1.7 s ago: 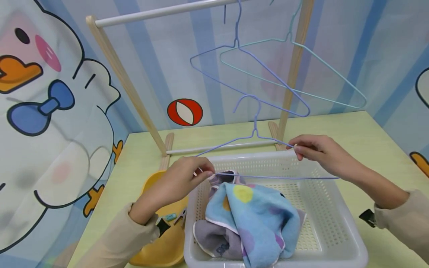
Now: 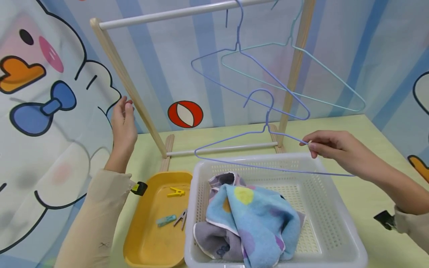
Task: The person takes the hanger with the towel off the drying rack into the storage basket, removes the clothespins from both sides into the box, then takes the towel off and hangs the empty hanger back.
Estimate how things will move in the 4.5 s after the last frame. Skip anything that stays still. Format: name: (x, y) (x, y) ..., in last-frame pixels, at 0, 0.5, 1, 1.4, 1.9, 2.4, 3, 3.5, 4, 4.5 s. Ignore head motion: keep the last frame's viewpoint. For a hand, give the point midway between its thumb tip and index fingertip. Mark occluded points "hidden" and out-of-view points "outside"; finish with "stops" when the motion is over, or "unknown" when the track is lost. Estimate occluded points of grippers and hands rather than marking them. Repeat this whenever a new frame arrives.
blue wire hanger: (268, 148) (268, 147) (268, 145) (261, 143) (243, 121) (225, 87) (192, 75) (186, 79) (182, 88) (185, 87)
left hand: (134, 102) (141, 95) stops
right hand: (298, 144) (300, 142) (300, 140) (293, 137) (276, 118) (254, 91) (216, 80) (201, 86) (195, 94) unknown

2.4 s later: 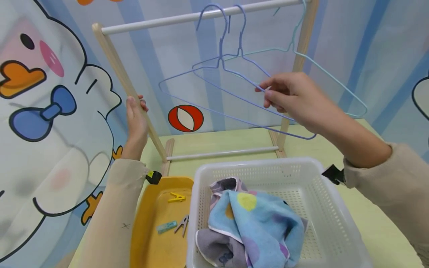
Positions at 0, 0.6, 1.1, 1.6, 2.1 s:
blue wire hanger: (227, 91) (193, 79) (187, 83) (183, 92) (186, 91)
right hand: (256, 96) (219, 84) (203, 90) (197, 99) unknown

